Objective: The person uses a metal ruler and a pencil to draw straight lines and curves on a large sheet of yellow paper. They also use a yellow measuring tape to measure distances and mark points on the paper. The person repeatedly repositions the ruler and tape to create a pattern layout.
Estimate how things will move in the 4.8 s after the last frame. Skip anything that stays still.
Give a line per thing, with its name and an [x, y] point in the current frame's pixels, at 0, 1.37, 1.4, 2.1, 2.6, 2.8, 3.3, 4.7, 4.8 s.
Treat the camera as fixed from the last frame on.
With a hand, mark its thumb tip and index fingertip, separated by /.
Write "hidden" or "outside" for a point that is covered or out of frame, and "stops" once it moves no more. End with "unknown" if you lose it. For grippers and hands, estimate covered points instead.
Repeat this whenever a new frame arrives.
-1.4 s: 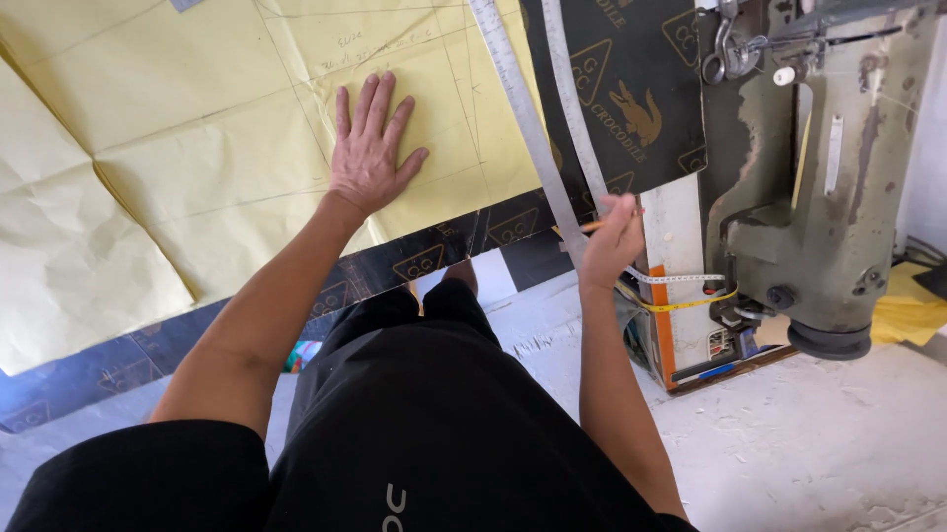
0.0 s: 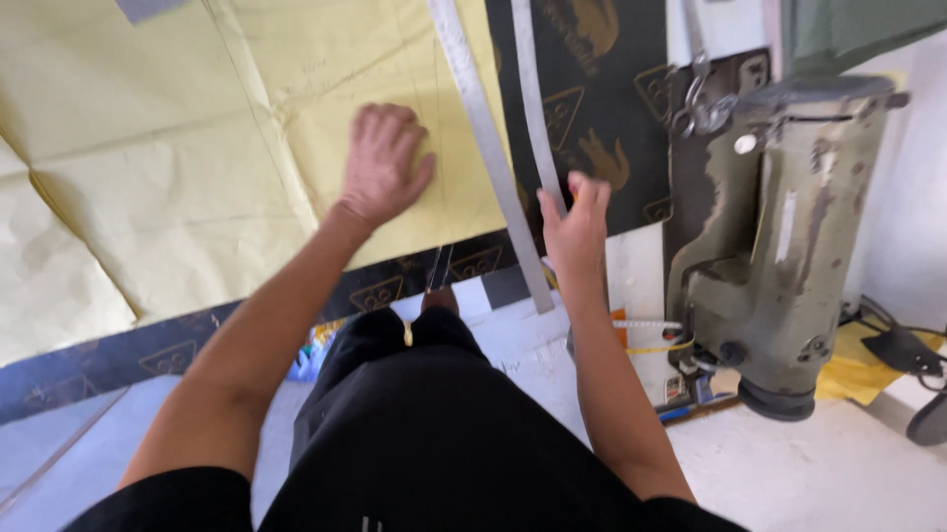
curved metal ruler: [527, 66] [427, 146] [428, 146] [426, 133] [423, 132] [422, 133] [422, 133] [583, 78] [564, 76]
orange pencil: hidden [510, 305] [510, 305] [519, 223] [417, 9] outside hidden hidden hidden
left hand: [433, 158]/[424, 137] [426, 135]/[402, 54] [425, 135]/[401, 55] [431, 137]/[395, 45] [428, 135]/[393, 42] [428, 134]/[393, 44] [427, 130]/[391, 39] [401, 275]/[375, 238] [440, 264]/[426, 237]
right hand: [545, 194]/[571, 182] [492, 296]/[490, 263] [492, 296]/[491, 264] [538, 201]/[512, 204] [405, 7]/outside outside outside/[412, 8] [556, 265]/[576, 263] [517, 263]/[540, 254]

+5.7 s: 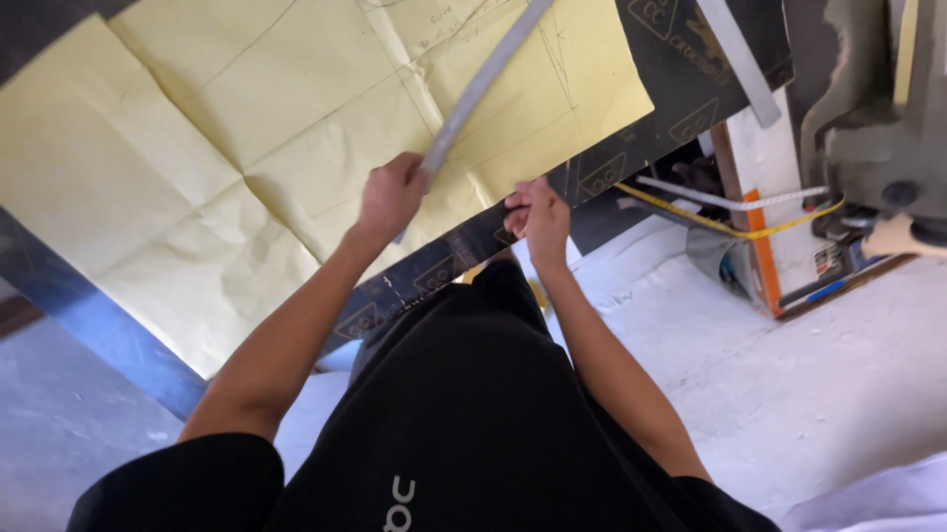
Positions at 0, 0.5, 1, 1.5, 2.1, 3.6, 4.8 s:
curved metal ruler: [481, 83] [489, 55] [438, 67] stops
yellow measuring tape: [747, 232] [747, 232] [765, 215] [620, 223] [548, 197] [534, 191] [493, 229]
left hand: [429, 174]/[424, 162] [404, 159]/[398, 141] [526, 185]/[527, 172] [594, 116]/[606, 111] [530, 69]/[528, 91] [497, 81]/[496, 92] [459, 136]/[452, 150]
right hand: [542, 180]/[514, 188] [650, 210]/[653, 204] [806, 195]/[808, 195] [639, 281]/[634, 286] [638, 205]/[628, 195] [555, 84]/[544, 36] [556, 79]/[532, 37]

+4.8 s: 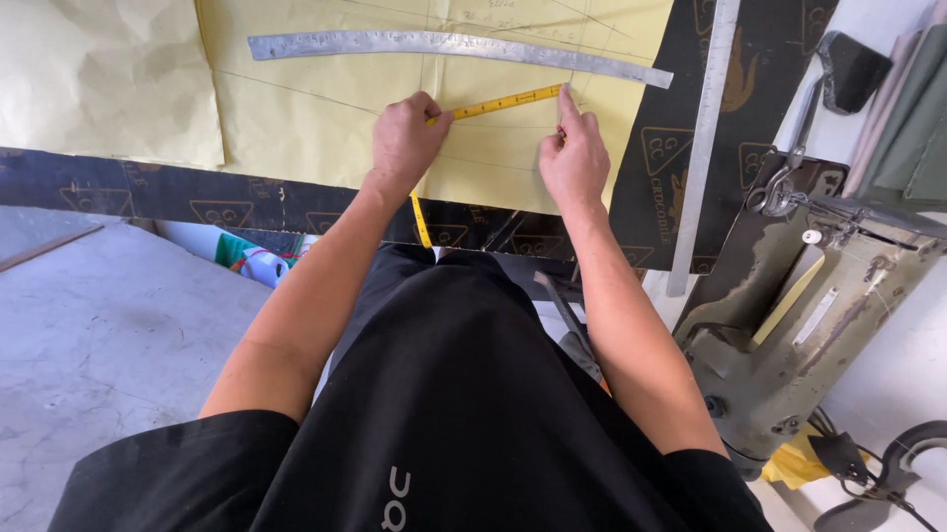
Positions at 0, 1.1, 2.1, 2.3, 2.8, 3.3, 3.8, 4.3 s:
curved metal ruler: [460, 44] [460, 44] [460, 44] [472, 39] [475, 29] [506, 77] [520, 89] [532, 84]
orange pencil: [561, 134] [499, 124] [686, 377] [665, 388] [597, 301] [487, 160] [501, 173] [510, 175]
yellow measuring tape: [419, 219] [420, 219] [621, 335] stops
left hand: [448, 117]/[434, 123] [454, 116]/[441, 122] [509, 126]/[513, 109] [412, 54]/[405, 15] [418, 77]/[425, 37] [436, 116]/[509, 79] [489, 101]/[562, 83] [476, 101]/[558, 76]
right hand: [558, 136]/[565, 87] [481, 135]/[475, 157] [688, 350]/[683, 350] [663, 373]/[673, 379] [499, 185]/[503, 177] [489, 146]/[483, 148] [512, 160]/[497, 154] [526, 167]/[517, 154]

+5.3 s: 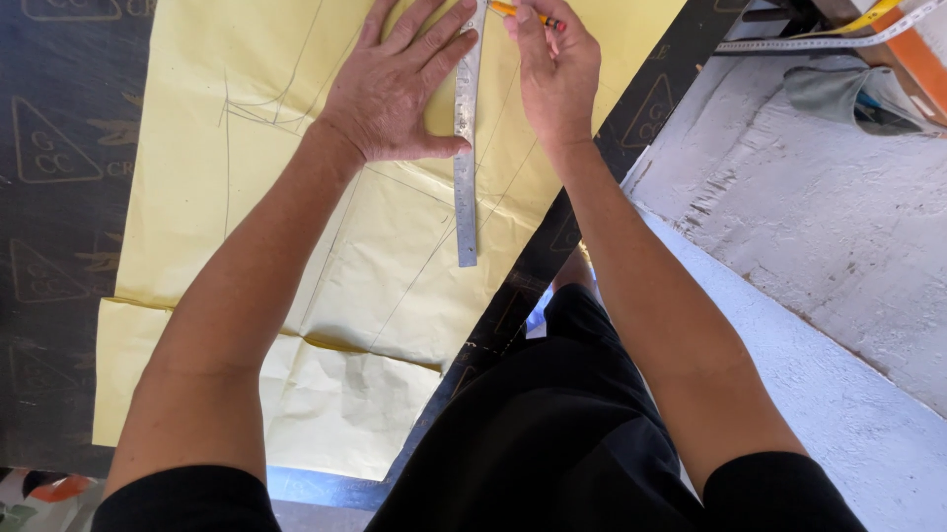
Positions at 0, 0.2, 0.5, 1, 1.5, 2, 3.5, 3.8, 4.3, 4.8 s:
curved metal ruler: [468, 66] [467, 69] [465, 69] [464, 63] [466, 71] [475, 23] outside outside stops
orange pencil: [525, 15] [536, 14] [553, 18] [503, 127] [495, 177] [598, 278] hidden hidden hidden hidden
large yellow paper sheet: [348, 199] [348, 199] [348, 199] [348, 199] [348, 199] [348, 199] [348, 199] [348, 199] [335, 278] [307, 352]
left hand: [466, 150]/[471, 34] [463, 150]/[471, 34] [461, 148]/[469, 31] [460, 151]/[468, 31] [459, 159]/[470, 37] [469, 159]/[450, 149] [529, 274]/[487, 282] [511, 284]/[467, 297] [318, 408]/[269, 472] [306, 481]/[283, 508]
right hand: [523, 9]/[511, 2] [527, 7]/[517, 4] [530, 9]/[515, 5] [501, 123]/[491, 124] [489, 174]/[490, 178] [612, 261]/[594, 269] outside outside [611, 136]/[587, 91] [604, 141]/[585, 93]

